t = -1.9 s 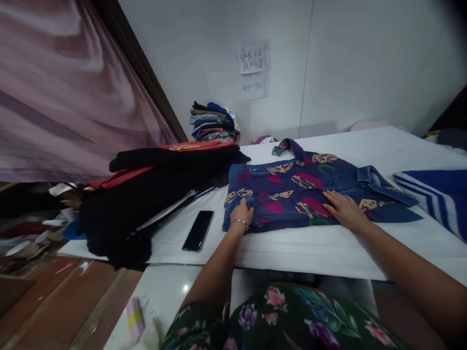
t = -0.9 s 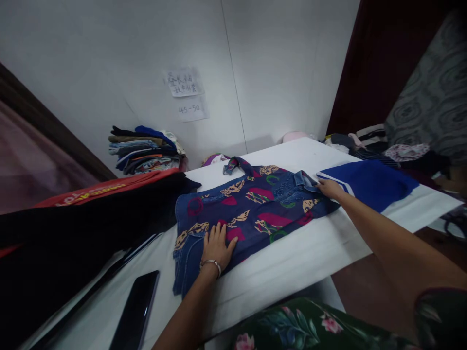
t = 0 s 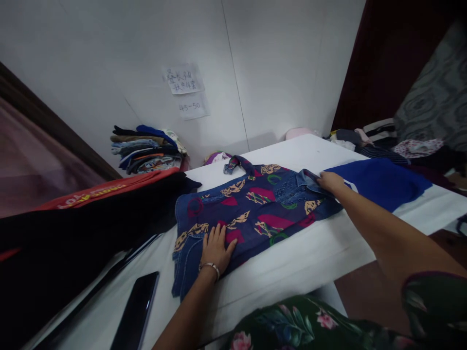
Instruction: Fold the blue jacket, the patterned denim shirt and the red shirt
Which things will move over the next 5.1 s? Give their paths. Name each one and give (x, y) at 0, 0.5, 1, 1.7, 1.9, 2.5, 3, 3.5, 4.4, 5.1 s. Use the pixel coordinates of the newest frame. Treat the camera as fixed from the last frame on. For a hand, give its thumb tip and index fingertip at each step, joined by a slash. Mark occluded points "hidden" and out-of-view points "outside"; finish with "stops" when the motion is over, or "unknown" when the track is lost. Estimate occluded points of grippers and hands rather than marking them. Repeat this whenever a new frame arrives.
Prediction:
patterned denim shirt: (252, 207) (252, 206) (257, 208) (259, 211) (259, 209) (262, 212) (261, 212) (260, 210) (263, 219) (261, 223)
left hand: (233, 240)/(224, 226) (234, 239)/(224, 226) (226, 231)/(217, 221) (200, 208)/(193, 204) (216, 204)/(210, 198) (221, 206)/(213, 200) (221, 207)/(213, 200) (221, 205)/(214, 199) (204, 218)/(207, 211) (207, 235)/(211, 222)
right hand: (315, 178)/(318, 177) (295, 190)/(296, 184) (284, 201)/(284, 192) (263, 224)/(258, 211) (263, 221)/(258, 210) (246, 162)/(247, 166) (242, 169)/(244, 168) (259, 154)/(260, 150) (303, 174)/(295, 167) (330, 200)/(328, 193)

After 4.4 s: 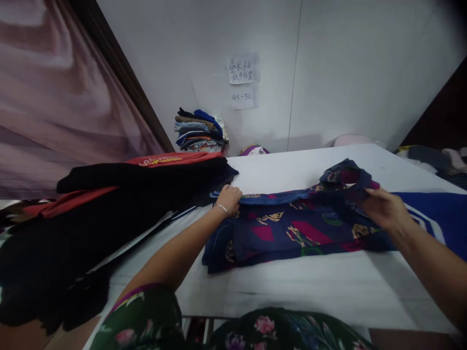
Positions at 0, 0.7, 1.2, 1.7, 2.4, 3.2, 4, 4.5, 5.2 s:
left hand: (238, 203)/(241, 198) (238, 220)/(242, 209) (237, 220)/(243, 211) (234, 221)/(243, 211) (243, 210)/(237, 204) (238, 210)/(230, 204) (242, 216)/(234, 209) (244, 222)/(238, 209) (246, 229)/(240, 213)
right hand: (363, 189)/(354, 178) (396, 230)/(394, 221) (371, 195)/(369, 191) (353, 207)/(350, 207) (324, 199)/(329, 192) (305, 204)/(305, 195) (291, 222)/(289, 209) (313, 241)/(306, 229) (398, 245)/(401, 232)

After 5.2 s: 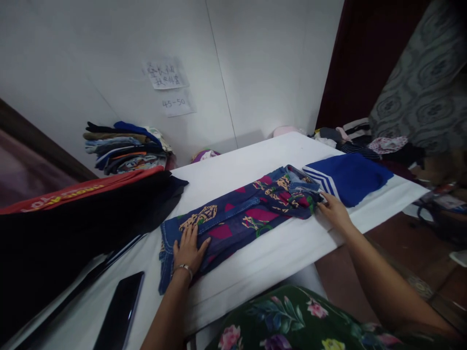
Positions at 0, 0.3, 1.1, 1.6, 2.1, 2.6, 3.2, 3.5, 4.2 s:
left hand: (206, 237)/(197, 225) (206, 237)/(196, 225) (206, 237)/(197, 224) (229, 231)/(225, 219) (252, 228)/(250, 223) (246, 222)/(243, 214) (194, 221)/(194, 212) (189, 217)/(186, 209) (188, 217)/(189, 211)
right hand: (317, 202)/(317, 192) (318, 198)/(316, 196) (352, 189)/(354, 191) (321, 196)/(327, 191) (279, 242)/(270, 240) (290, 193)/(279, 185) (274, 177)/(274, 177) (270, 176)/(274, 175) (275, 174)/(275, 173)

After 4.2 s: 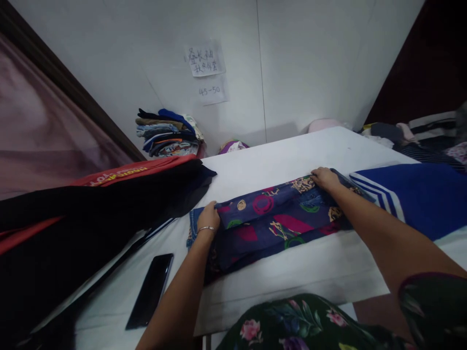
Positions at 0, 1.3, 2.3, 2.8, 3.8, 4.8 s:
left hand: (215, 209)/(216, 202) (255, 213)/(263, 211) (281, 209)/(279, 200) (283, 210)/(280, 200) (277, 210)/(272, 200) (244, 215)/(235, 205)
right hand: (311, 176)/(311, 175) (292, 208)/(290, 204) (294, 214)/(295, 219) (298, 218)/(300, 224) (298, 189)/(305, 182) (276, 206)/(278, 197)

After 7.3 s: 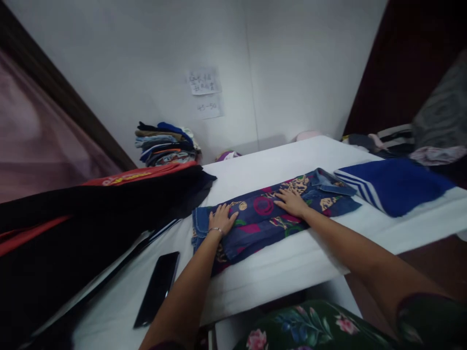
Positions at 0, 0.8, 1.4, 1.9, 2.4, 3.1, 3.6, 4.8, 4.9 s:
patterned denim shirt: (271, 213) (268, 212) (268, 213) (268, 212) (268, 212) (271, 211) (274, 211) (281, 213) (281, 213)
left hand: (237, 212)/(232, 204) (236, 212)/(230, 204) (235, 212)/(230, 204) (236, 211)/(231, 204) (236, 211)/(231, 204) (237, 212)/(231, 204) (237, 212)/(230, 204) (230, 242)/(233, 241) (229, 245)/(234, 245)
right hand: (274, 201)/(273, 195) (307, 182)/(310, 175) (296, 188)/(298, 180) (333, 196)/(329, 192) (339, 197)/(334, 195) (308, 212)/(305, 200) (280, 212)/(277, 199) (285, 213)/(280, 202) (285, 214)/(280, 202)

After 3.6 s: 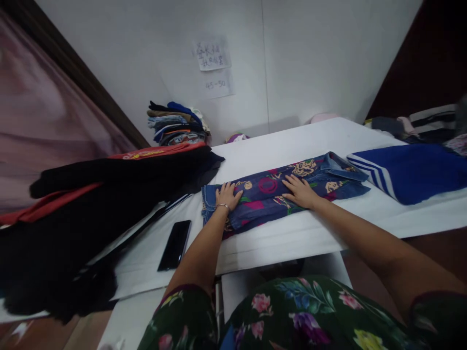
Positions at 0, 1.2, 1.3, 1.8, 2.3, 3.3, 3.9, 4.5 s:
left hand: (242, 191)/(236, 184) (233, 216)/(237, 216) (233, 219)/(237, 219) (231, 226)/(237, 223) (224, 204)/(222, 202) (224, 192)/(221, 186) (239, 193)/(233, 186) (240, 193)/(233, 186)
right hand: (283, 193)/(281, 181) (287, 195)/(284, 184) (287, 195)/(284, 184) (283, 203)/(276, 193) (282, 205)/(276, 195) (280, 204)/(274, 195) (291, 191)/(285, 184) (349, 171)/(352, 167)

